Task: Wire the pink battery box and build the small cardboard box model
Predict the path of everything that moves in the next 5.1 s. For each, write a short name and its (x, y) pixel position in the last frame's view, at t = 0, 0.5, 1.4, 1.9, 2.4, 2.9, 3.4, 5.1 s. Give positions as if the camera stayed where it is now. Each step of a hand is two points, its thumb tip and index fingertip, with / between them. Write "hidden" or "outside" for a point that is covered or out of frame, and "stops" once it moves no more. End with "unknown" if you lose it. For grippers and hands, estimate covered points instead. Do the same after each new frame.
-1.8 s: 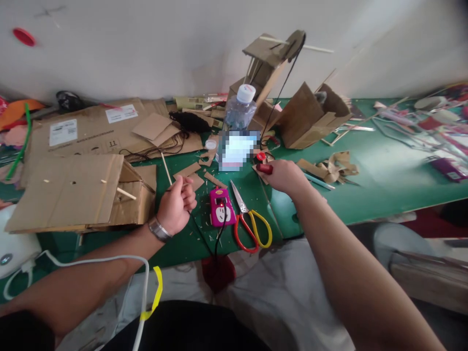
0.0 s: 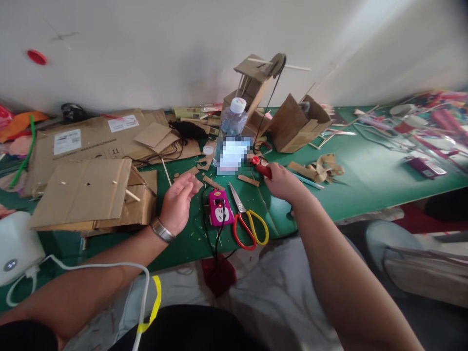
red utility knife: (263, 170) (253, 171) (258, 173) stops
black string: (205, 224) (218, 258) hidden hidden (236, 255) (233, 266) (238, 272) hidden
left hand: (194, 181)/(192, 175) (203, 193)/(201, 185) (201, 190)/(199, 186) (202, 192)/(200, 188) (203, 192)/(202, 189) (203, 192)/(202, 189) (203, 193)/(203, 190) (180, 176)/(180, 165)
right hand: (267, 178)/(266, 170) (246, 176)/(249, 170) unknown

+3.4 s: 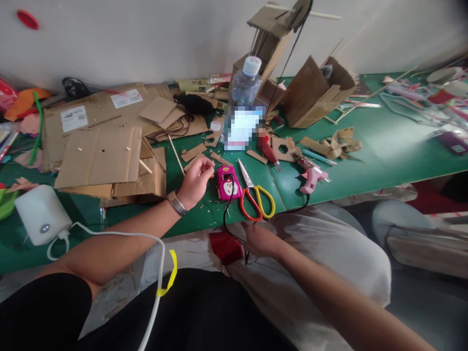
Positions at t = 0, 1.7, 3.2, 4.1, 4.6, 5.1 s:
scissors with red and yellow handles: (251, 189) (251, 189) (266, 162) (258, 163) (252, 164) (228, 174)
black string: (245, 244) hidden (191, 143) stops
left hand: (213, 169)/(213, 166) (191, 151)/(190, 141) (212, 165)/(215, 167) (213, 163)/(214, 165) (217, 166)/(215, 166) (221, 169)/(222, 178)

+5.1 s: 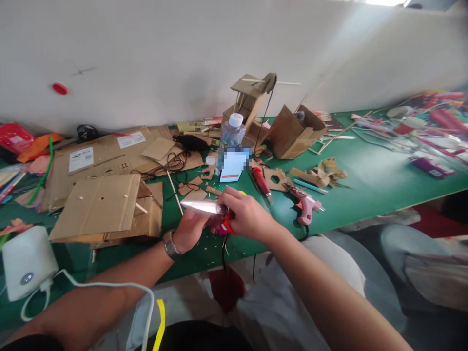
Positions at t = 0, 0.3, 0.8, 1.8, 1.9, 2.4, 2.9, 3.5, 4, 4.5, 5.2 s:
scissors with red and yellow handles: (221, 210) (220, 211) (236, 236) (221, 238) stops
left hand: (214, 206)/(216, 213) (208, 197)/(207, 205) (186, 185)/(184, 203) (203, 199)/(199, 218) (201, 198)/(198, 218) (202, 199)/(200, 219) stops
right hand: (231, 213)/(222, 212) (221, 215)/(216, 211) (221, 236)/(225, 241) (203, 239)/(215, 242) (203, 238)/(214, 242) (202, 236)/(212, 242) (198, 243)/(213, 246) (197, 240)/(210, 243) (198, 238)/(208, 244) (200, 236)/(208, 245) (204, 232)/(208, 245)

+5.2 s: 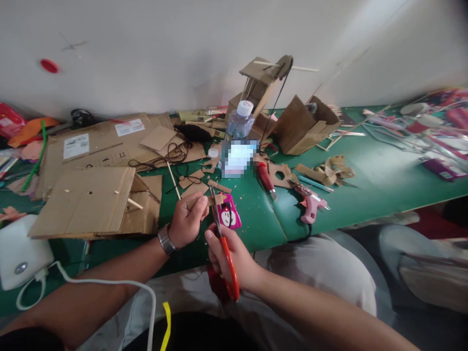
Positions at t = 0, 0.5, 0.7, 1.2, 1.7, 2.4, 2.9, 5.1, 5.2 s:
scissors with red and yellow handles: (222, 234) (222, 232) (222, 232) (231, 227) (263, 199) (262, 199) (259, 195) stops
short wooden stick piece: (209, 196) (210, 198) (210, 198) hidden hidden hidden hidden (204, 183) (203, 184)
left hand: (205, 195)/(202, 216) (207, 196)/(202, 218) (207, 196)/(202, 218) (197, 188)/(195, 208) (201, 186)/(198, 177) (195, 182)/(198, 179) (200, 184)/(197, 195) (206, 181)/(209, 193) (203, 181)/(209, 191)
right hand: (205, 229)/(209, 241) (203, 228)/(209, 238) (204, 226)/(209, 238) (209, 220)/(217, 229) (256, 204)/(259, 200) (268, 207)/(258, 195) (224, 189)/(218, 189) unknown

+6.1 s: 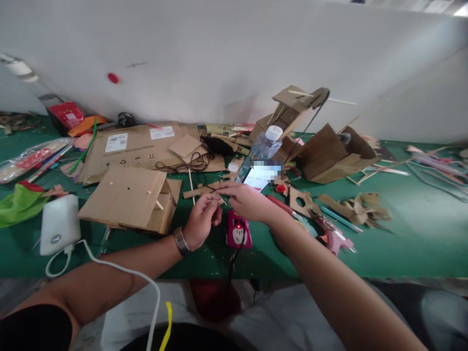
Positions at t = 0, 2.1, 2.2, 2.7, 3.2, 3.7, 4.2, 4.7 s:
black string: (210, 188) hidden (254, 262) (240, 252) (239, 237) (235, 240) (236, 237) (249, 209)
short wooden stick piece: hidden hidden hidden (238, 239) (239, 227) (226, 205) (234, 221) hidden
left hand: (222, 199)/(219, 201) (209, 194)/(210, 219) (210, 199)/(214, 224) (244, 240)/(234, 251) (243, 230)/(240, 238) (228, 204)/(226, 210) (236, 220)/(231, 226) (214, 196)/(211, 202)

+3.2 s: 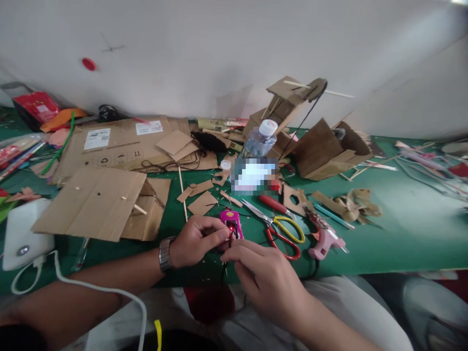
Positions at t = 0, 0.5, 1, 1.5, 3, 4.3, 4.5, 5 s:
black string: (230, 242) (225, 244) (228, 241) (241, 210) (232, 210) (226, 210) (245, 217) (251, 212)
short wooden stick piece: (230, 231) (217, 207) (224, 225) hidden hidden hidden hidden hidden
left hand: (234, 235)/(231, 242) (218, 206)/(217, 211) (226, 224)/(222, 230) (204, 197)/(200, 203) (204, 213)/(219, 207) (207, 198)/(211, 214) (199, 189)/(202, 203) (191, 189)/(195, 205)
right hand: (239, 256)/(221, 262) (235, 250)/(222, 238) (233, 233)/(229, 219) (282, 203)/(273, 216) (232, 256)/(221, 254) (240, 267)/(223, 255) (311, 225)/(296, 247) (302, 189)/(287, 185)

